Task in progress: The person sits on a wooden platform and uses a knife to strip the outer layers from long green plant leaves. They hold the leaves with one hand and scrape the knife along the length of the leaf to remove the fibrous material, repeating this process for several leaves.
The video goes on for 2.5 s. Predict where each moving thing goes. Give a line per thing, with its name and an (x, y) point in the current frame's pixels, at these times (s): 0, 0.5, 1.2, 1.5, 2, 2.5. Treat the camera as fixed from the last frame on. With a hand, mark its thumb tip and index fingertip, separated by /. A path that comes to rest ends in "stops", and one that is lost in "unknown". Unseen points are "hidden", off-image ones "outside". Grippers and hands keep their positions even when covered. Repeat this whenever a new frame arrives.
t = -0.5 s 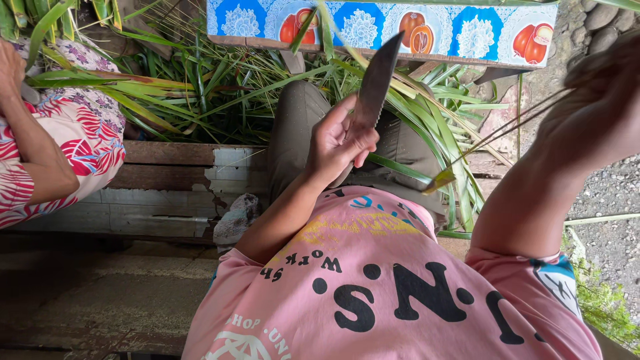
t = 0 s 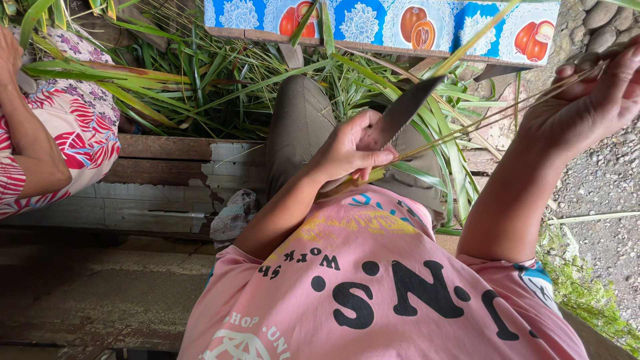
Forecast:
steel knife: (397, 115) (391, 128) (335, 144) (338, 119) (353, 118) (381, 102)
long yellow-green leaf with thin midrib: (500, 115) (470, 125) (392, 94) (394, 82) (387, 80) (366, 92)
left hand: (391, 156)/(383, 136) (366, 159)/(370, 132) (318, 168)/(318, 140) (326, 140)/(324, 125) (343, 140)/(340, 125) (363, 133)/(372, 104)
right hand: (635, 57)/(635, 45) (494, 87)/(501, 72) (409, 110)/(408, 111) (414, 108)/(411, 112) (404, 118)/(399, 122) (389, 144)/(383, 148)

